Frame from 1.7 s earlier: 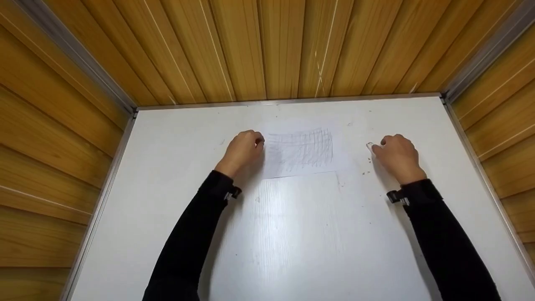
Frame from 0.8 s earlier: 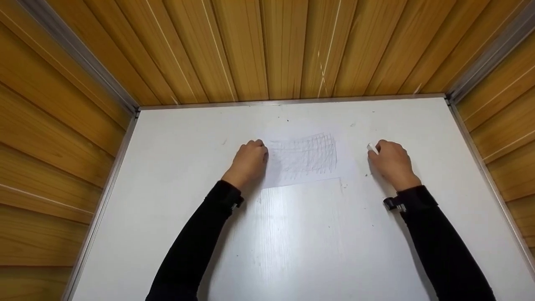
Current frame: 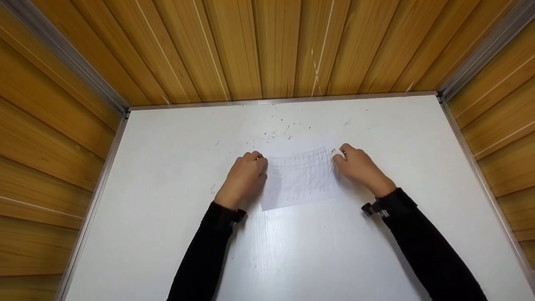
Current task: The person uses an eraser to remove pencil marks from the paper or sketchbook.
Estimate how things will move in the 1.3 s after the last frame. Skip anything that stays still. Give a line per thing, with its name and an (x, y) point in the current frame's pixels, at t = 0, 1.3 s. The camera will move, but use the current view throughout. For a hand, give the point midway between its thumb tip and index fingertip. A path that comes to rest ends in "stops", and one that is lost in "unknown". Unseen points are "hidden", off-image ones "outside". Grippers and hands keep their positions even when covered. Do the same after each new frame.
small white eraser: (339, 153) (320, 149)
right hand: (342, 158) (324, 155)

